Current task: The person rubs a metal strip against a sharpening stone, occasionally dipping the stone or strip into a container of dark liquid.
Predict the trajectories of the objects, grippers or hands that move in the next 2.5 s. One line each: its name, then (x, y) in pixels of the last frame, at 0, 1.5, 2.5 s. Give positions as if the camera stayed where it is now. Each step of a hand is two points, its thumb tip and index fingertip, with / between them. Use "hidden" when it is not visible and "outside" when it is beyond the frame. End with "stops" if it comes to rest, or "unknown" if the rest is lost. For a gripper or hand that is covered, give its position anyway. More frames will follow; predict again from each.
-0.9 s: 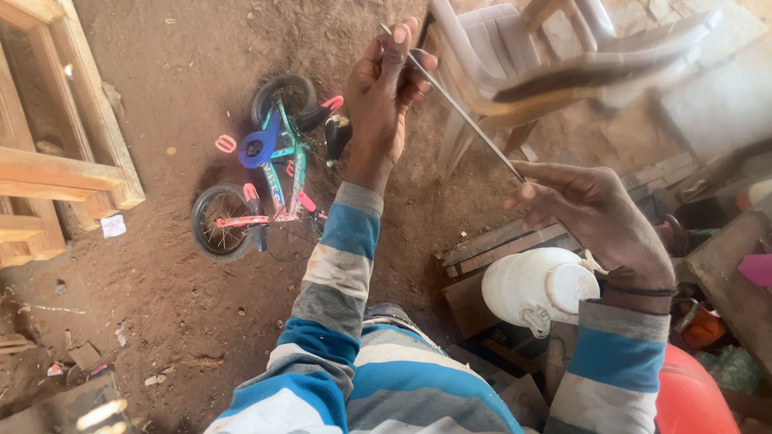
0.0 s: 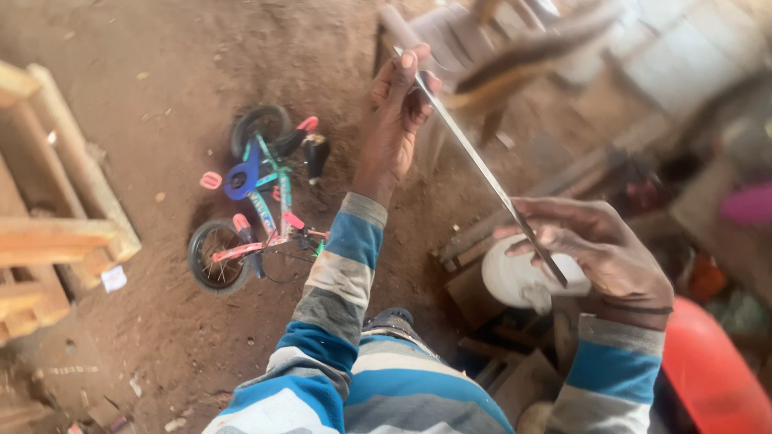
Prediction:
long flat metal strip: (480, 165) outside outside
left hand: (404, 59)/(422, 50) (661, 400)/(647, 405) outside
right hand: (537, 240)/(511, 201) outside outside

